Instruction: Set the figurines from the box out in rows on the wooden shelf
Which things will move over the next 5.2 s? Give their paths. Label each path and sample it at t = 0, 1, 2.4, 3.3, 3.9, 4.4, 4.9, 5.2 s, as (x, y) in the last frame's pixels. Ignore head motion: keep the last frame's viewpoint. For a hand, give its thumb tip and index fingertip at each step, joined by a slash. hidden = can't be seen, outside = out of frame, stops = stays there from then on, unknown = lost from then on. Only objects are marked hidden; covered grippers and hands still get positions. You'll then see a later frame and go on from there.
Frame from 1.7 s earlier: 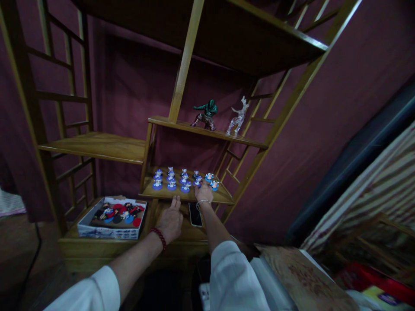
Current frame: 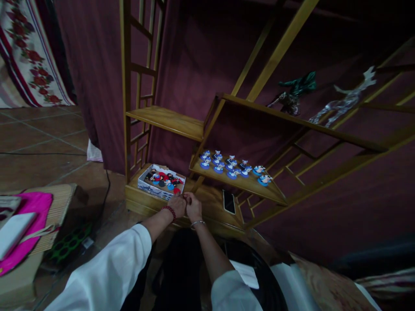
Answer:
small purple figurine: hidden hidden (159, 171) (158, 172) (160, 173) (163, 174) (170, 176) (172, 177)
left hand: (184, 208)/(186, 204) (170, 202)/(174, 191) (163, 175)/(162, 172) (161, 173)/(159, 171) (160, 173)/(159, 169) (162, 174)/(163, 172) (169, 178)/(167, 175) (173, 178)/(173, 176)
right hand: (188, 198)/(183, 195) (173, 188)/(171, 185) unknown

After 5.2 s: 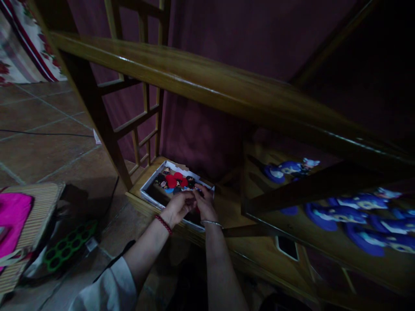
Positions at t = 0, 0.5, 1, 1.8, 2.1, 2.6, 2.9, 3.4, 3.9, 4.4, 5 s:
small purple figurine: (194, 191) (199, 191) (206, 193) hidden hidden hidden hidden hidden hidden hidden hidden
left hand: (195, 198)/(194, 194) (197, 199)/(196, 195) (176, 191)/(179, 191) (176, 201)/(177, 203) (178, 204)/(178, 206) (182, 206)/(184, 207) (182, 205)/(185, 205) (182, 201)/(188, 200) (173, 195)/(177, 190) (173, 198)/(177, 194) (180, 203)/(187, 198)
right hand: (195, 189)/(194, 184) (198, 192)/(197, 186) (205, 195)/(202, 187) (195, 204)/(190, 197) (190, 210)/(181, 204) (189, 210)/(184, 207) (189, 211)/(183, 208) (187, 211)/(180, 206) (195, 202)/(188, 196) (196, 202)/(192, 195) (192, 202)/(188, 196)

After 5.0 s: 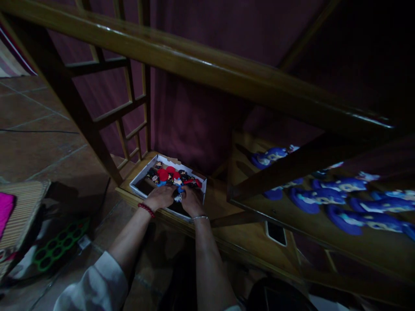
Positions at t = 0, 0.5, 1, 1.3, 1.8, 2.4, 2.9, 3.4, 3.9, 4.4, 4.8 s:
light blue round base: (162, 184) (162, 184) (162, 184) (162, 184) (162, 184) (168, 178) (168, 180) (166, 177) (166, 176) (170, 190) (168, 233)
small white and blue figurine: (183, 194) (178, 196) (178, 196) (178, 196) (178, 196) (177, 181) (176, 185) (177, 186) (184, 178) (185, 189) (189, 233)
left hand: (172, 196)/(179, 191) (173, 198)/(180, 195) (173, 198)/(179, 196) (173, 199)/(181, 194) (174, 189)/(180, 184) (164, 178)/(166, 173) (166, 180)/(169, 176) (166, 178)/(168, 172) (165, 178)/(167, 170) (168, 192)/(169, 182) (168, 233)/(167, 219)
right hand: (184, 194)/(180, 189) (184, 187)/(182, 182) (182, 187)/(179, 181) (184, 186)/(181, 183) (186, 182)/(183, 182) (180, 183)/(178, 176) (178, 188)/(177, 175) (176, 190)/(175, 186) (184, 176)/(183, 172) (187, 188)/(188, 182) (191, 225)/(191, 213)

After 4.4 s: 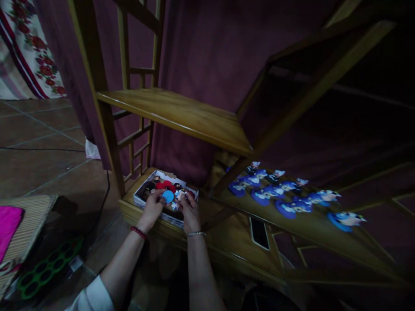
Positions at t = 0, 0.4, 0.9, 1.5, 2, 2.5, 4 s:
light blue round base: (168, 197) (169, 227) outside hidden hidden outside outside
small white and blue figurine: (180, 195) (184, 219) outside hidden hidden outside outside
left hand: (166, 199)/(167, 191) (169, 226)/(168, 215) outside unknown
right hand: (182, 195)/(182, 191) (185, 215)/(185, 211) outside/(200, 280) unknown

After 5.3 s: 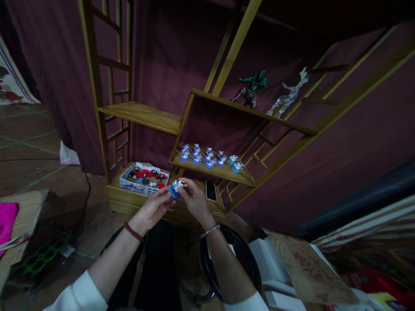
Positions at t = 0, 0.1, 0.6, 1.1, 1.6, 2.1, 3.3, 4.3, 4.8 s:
light blue round base: (175, 194) (175, 193) (174, 192) (173, 192) (173, 193) (174, 194) (178, 223) (182, 220) (184, 215)
small white and blue figurine: (180, 186) (179, 185) (179, 184) (179, 185) (179, 186) (179, 186) (178, 216) (181, 214) (187, 209)
left hand: (173, 194)/(175, 188) (173, 193)/(175, 188) (172, 192)/(175, 188) (171, 192)/(174, 188) (173, 194)/(175, 190) (174, 196)/(175, 191) (175, 221)/(179, 220) (178, 213)/(181, 212) (182, 208)/(186, 207)
right hand: (180, 188)/(178, 180) (179, 188)/(178, 180) (181, 187)/(180, 180) (181, 189)/(180, 181) (181, 189)/(180, 181) (180, 191)/(178, 183) (181, 219)/(176, 215) (183, 218)/(177, 212) (187, 215)/(183, 202)

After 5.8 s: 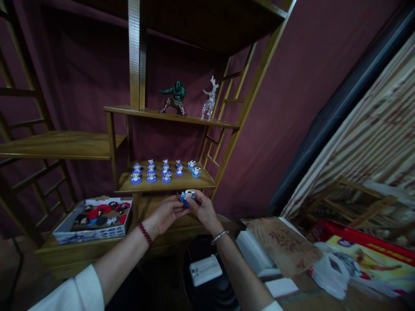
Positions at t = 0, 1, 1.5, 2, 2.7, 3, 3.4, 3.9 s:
light blue round base: (186, 202) (200, 180) stops
small white and blue figurine: (189, 195) (202, 176) stops
left hand: (184, 206)/(186, 199) (193, 192)/(197, 182) (193, 192)/(199, 182) (191, 194)/(200, 181) stops
right hand: (187, 199)/(186, 194) (199, 178)/(199, 175) (204, 173)/(202, 168) (194, 164)/(191, 159) (196, 173)/(193, 169) (197, 175)/(192, 171) (196, 174)/(192, 170) (196, 172)/(191, 167)

